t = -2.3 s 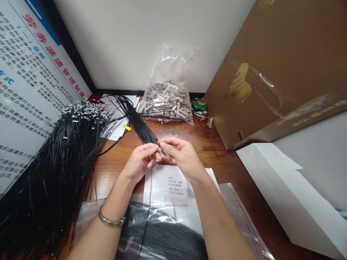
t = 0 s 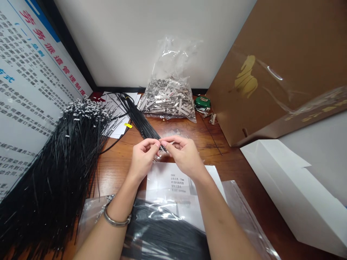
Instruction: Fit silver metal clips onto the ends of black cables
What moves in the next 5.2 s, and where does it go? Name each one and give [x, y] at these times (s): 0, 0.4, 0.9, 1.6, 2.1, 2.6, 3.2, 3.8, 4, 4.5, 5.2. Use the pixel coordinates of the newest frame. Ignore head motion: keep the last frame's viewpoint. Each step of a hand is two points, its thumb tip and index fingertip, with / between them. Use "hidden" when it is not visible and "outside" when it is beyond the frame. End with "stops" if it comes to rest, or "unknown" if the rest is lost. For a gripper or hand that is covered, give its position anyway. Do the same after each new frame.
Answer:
thin black cable: [136, 196] [135, 196] [136, 197] [136, 197] [137, 197] [138, 197] [138, 197] [138, 197] [139, 198] [140, 198] [143, 193]

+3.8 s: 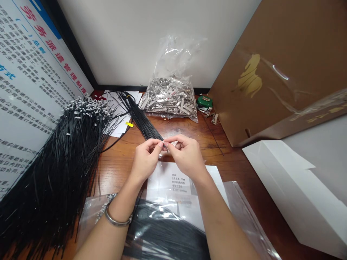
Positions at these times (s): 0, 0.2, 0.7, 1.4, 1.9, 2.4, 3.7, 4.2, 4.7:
thin black cable: [139, 196] [140, 197] [141, 197] [144, 192] [144, 193] [150, 199] [142, 200] [140, 198] [139, 198]

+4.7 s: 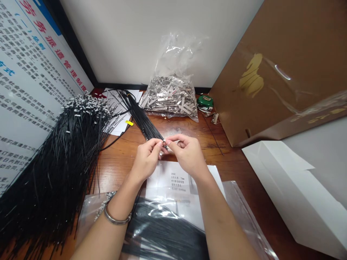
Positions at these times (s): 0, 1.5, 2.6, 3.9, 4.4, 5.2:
thin black cable: [138, 196] [136, 195] [170, 141] hidden hidden hidden
small silver metal clip: hidden hidden hidden hidden [182, 139] [173, 137]
left hand: [164, 143]/[166, 148] [168, 142]/[165, 148] [162, 144]/[165, 144] [149, 143]/[146, 148] [147, 147]/[146, 150] [142, 140]/[142, 143]
right hand: [166, 142]/[165, 145] [166, 137]/[167, 139] [209, 125]/[203, 123] [193, 140]/[191, 138] [186, 140]/[182, 139] [174, 135]/[173, 135]

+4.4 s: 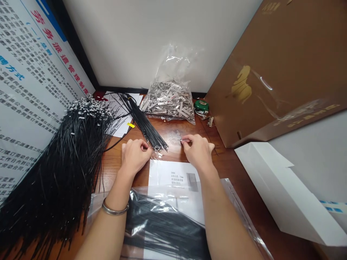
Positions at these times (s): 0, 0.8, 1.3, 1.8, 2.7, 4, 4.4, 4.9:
thin black cable: hidden hidden hidden [165, 150] [155, 202] [148, 201] [148, 200] [151, 199]
small silver metal clip: [181, 141] [173, 138] [159, 143] [169, 146] [167, 143] [153, 152] [160, 140] [158, 142]
left hand: [148, 148]/[147, 151] [144, 141]/[144, 144] [158, 145]/[163, 146] [163, 145]/[162, 151] [168, 152]/[161, 163] [157, 138]/[154, 141] [157, 139]/[154, 143] [157, 140]/[157, 144]
right hand: [184, 141]/[181, 141] [174, 137]/[173, 137] [161, 146]/[153, 135] [173, 146]/[169, 142] [168, 142]/[166, 139] [154, 154]/[153, 151] [162, 141]/[160, 140] [161, 143]/[159, 141]

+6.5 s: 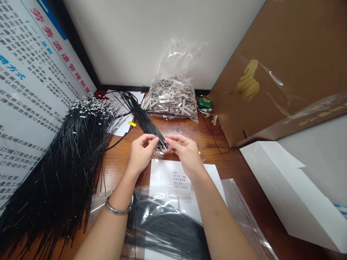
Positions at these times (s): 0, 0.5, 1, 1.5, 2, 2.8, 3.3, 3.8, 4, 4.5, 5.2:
thin black cable: [136, 202] [165, 198] [162, 199] [144, 198] [143, 202] [139, 202] [137, 201] stops
small silver metal clip: [165, 139] [154, 152] [152, 159] [148, 168] [165, 139] [163, 141] [164, 141] [166, 139] [165, 139] [163, 140] [162, 141]
left hand: [159, 139]/[157, 140] [155, 134]/[150, 138] [153, 134]/[153, 134] [153, 134]/[154, 133] [163, 141]/[163, 144] [163, 143]/[164, 146] [164, 144]/[165, 147] [165, 143]/[168, 143] [165, 143]/[167, 146] [164, 142]/[165, 145] [163, 142]/[162, 147]
right hand: [166, 140]/[166, 138] [154, 153]/[154, 153] [152, 161]/[153, 161] [147, 169]/[148, 168] [165, 139]/[165, 137] [163, 142]/[162, 142] [164, 141]/[165, 140] [167, 137]/[168, 137] [165, 138]/[166, 139] [164, 140]/[163, 141] [163, 143]/[162, 144]

